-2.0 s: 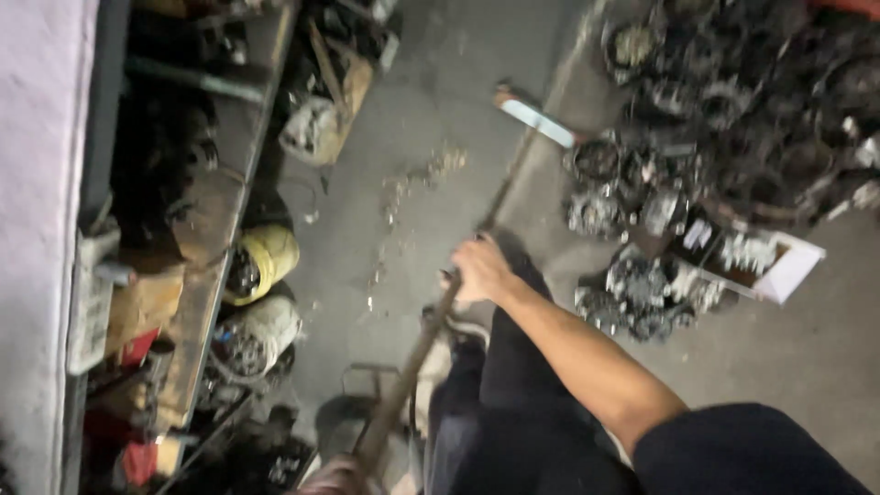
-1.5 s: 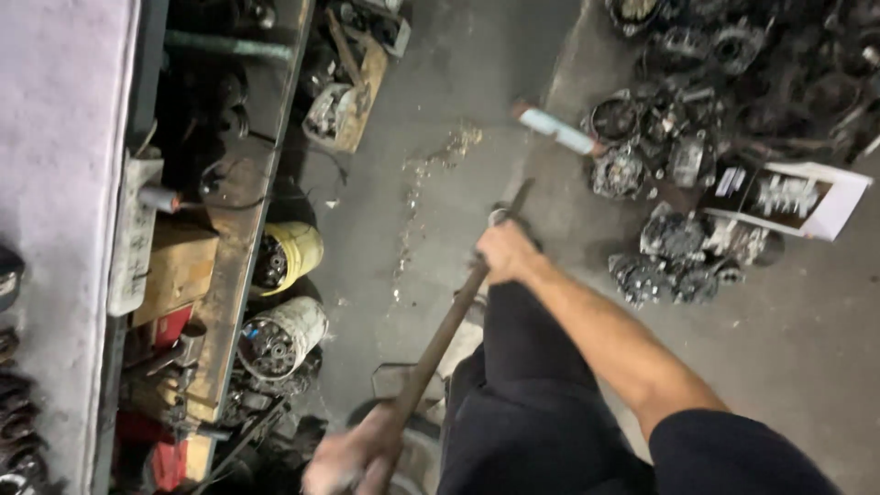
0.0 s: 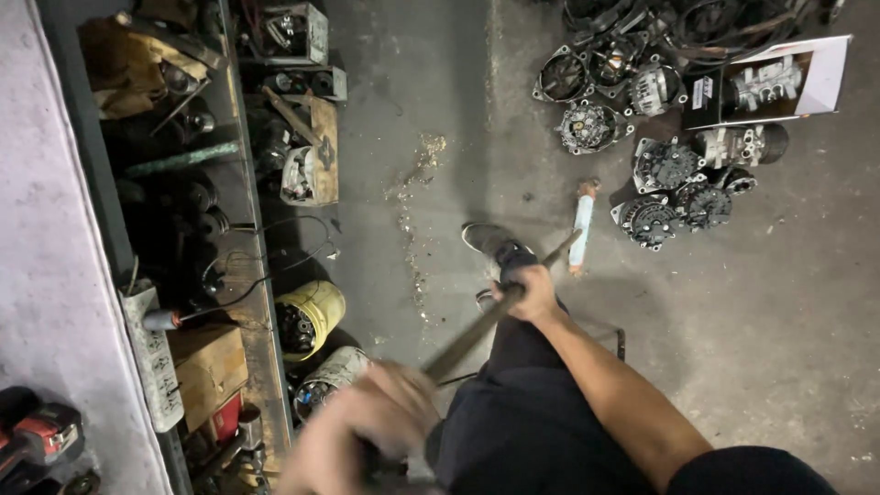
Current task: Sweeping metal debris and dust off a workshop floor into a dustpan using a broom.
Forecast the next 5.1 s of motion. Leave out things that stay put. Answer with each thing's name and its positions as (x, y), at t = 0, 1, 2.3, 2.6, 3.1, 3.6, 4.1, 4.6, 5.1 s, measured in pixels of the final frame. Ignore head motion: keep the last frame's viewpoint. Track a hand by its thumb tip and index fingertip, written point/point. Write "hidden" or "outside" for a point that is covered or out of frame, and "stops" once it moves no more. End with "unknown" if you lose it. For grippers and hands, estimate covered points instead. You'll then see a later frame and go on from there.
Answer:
long-handled broom with light blue head: (512, 296) (391, 295) (307, 401) (329, 431) (305, 457) (285, 454) (278, 382) (264, 373) (249, 389)
right hand: (493, 285)/(510, 287) (393, 317)/(386, 296) (342, 392)/(347, 379) (342, 443)/(348, 435) (351, 427)/(356, 413) (338, 400)/(340, 385) (328, 341)/(336, 325) (317, 327)/(320, 309) (304, 333)/(312, 316)

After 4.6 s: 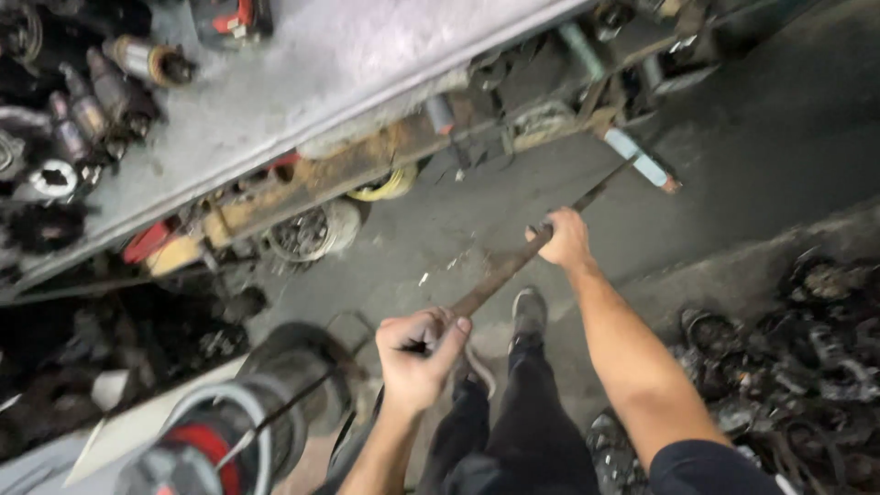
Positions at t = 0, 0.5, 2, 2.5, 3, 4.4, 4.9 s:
long-handled broom with light blue head: (547, 232) (565, 240) (453, 357) (419, 353) (441, 366) (526, 382) (416, 361)
left hand: (465, 321)/(428, 348) (491, 377)/(449, 376) unknown
right hand: (529, 233)/(548, 229) (543, 232)/(561, 232) (432, 366)/(450, 358) (432, 353)/(433, 335) (434, 365)/(450, 363) (521, 365)/(543, 358) (391, 375)/(415, 367)

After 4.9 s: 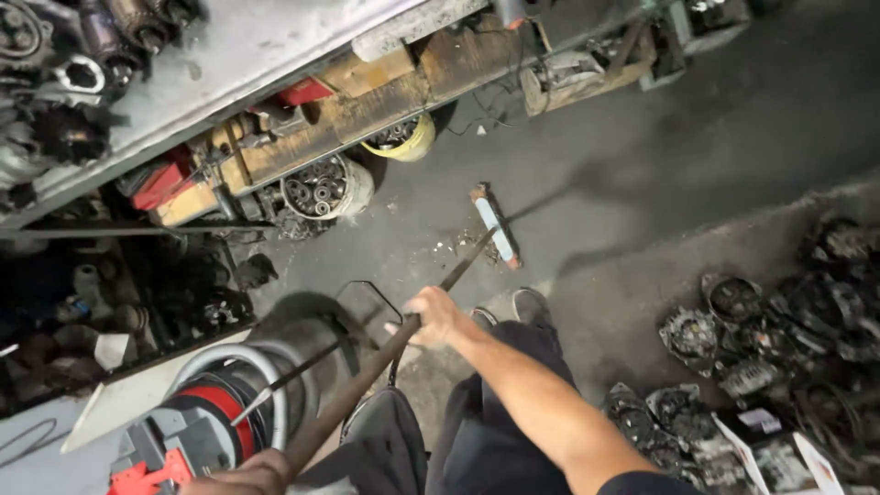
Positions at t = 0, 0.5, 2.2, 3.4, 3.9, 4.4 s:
long-handled broom with light blue head: (417, 319) (651, 230) (862, 35) (785, 129) (665, 215) (669, 213)
right hand: (392, 333)/(416, 325) (625, 205)/(644, 212) (735, 98)/(751, 106) (706, 176)/(725, 175) (651, 246)/(646, 233) (624, 243)/(633, 238)

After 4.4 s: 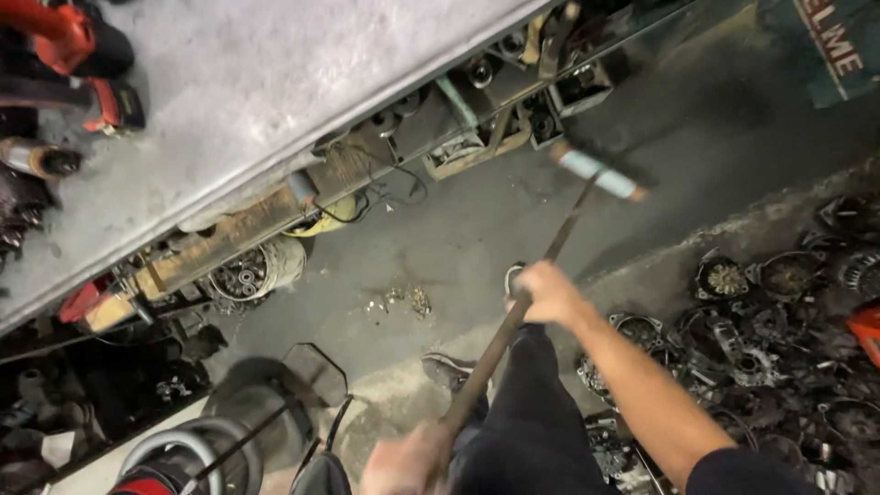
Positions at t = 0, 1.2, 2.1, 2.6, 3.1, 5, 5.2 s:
long-handled broom with light blue head: (529, 292) (606, 301) (772, 114) (717, 71) (734, 125) (765, 160) (809, 151)
left hand: (465, 488)/outside (528, 469)/(506, 456) (767, 144)/(746, 155) unknown
right hand: (513, 306)/(522, 298) (569, 279)/(588, 281) (677, 148)/(685, 155) (692, 45)/(706, 52) (708, 104)/(723, 108) (732, 153)/(750, 163) (747, 153)/(766, 152)

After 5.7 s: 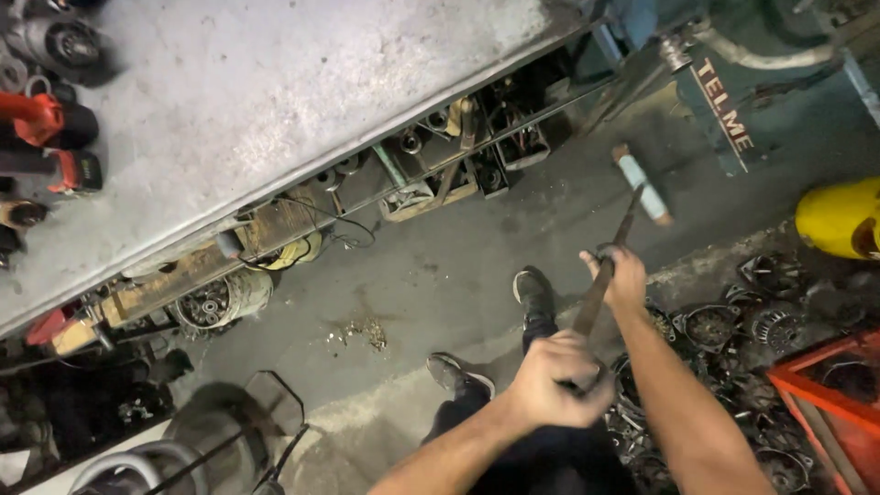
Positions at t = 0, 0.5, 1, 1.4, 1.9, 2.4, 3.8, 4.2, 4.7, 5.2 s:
long-handled broom with light blue head: (606, 267) (505, 309) (543, 298) (477, 344) (418, 390) (500, 319) (353, 379) (341, 409) (411, 414) (485, 390)
left hand: (604, 381)/(581, 388) (464, 457)/(440, 481) (473, 481)/(464, 469) outside outside (415, 418)/(411, 436) outside outside outside outside
right hand: (578, 259)/(602, 254) (481, 323)/(502, 306) (516, 298)/(542, 297) (464, 337)/(487, 328) (418, 367)/(436, 367) (504, 299)/(519, 299) (364, 347)/(383, 356) (340, 400)/(364, 396) (396, 405)/(417, 405) (464, 383)/(477, 370)

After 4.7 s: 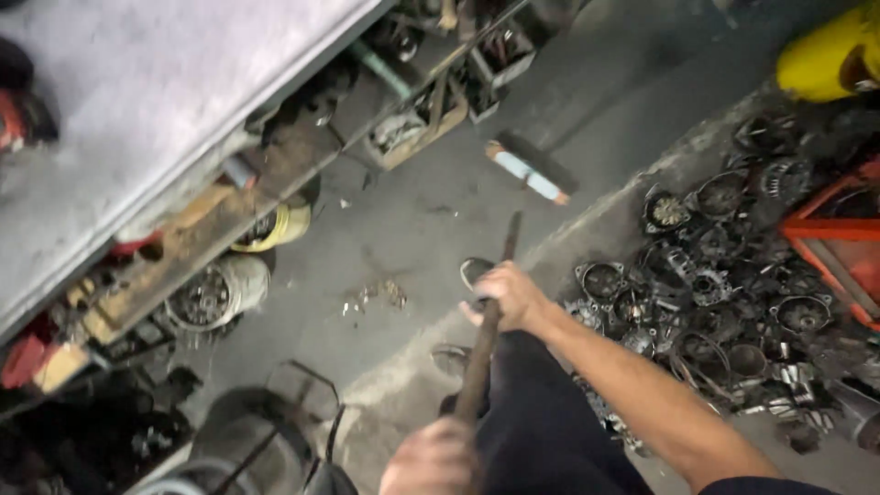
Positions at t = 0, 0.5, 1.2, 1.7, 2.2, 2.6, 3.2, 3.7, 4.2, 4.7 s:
long-handled broom with light blue head: (494, 302) (556, 275) (566, 260) (401, 378) (426, 293) (321, 438) (350, 395) outside (321, 437) (264, 471)
left hand: outside/(452, 484) (532, 410)/(501, 416) (540, 379)/(518, 381) outside (367, 415)/(368, 419) outside outside outside outside outside
right hand: (466, 309)/(487, 307) (522, 287)/(529, 275) (532, 258)/(548, 253) (388, 374)/(408, 368) (429, 285)/(436, 260) (331, 431)/(338, 413) (370, 382)/(377, 363) (344, 461)/(349, 444) (361, 413)/(366, 397) (330, 424)/(315, 405)

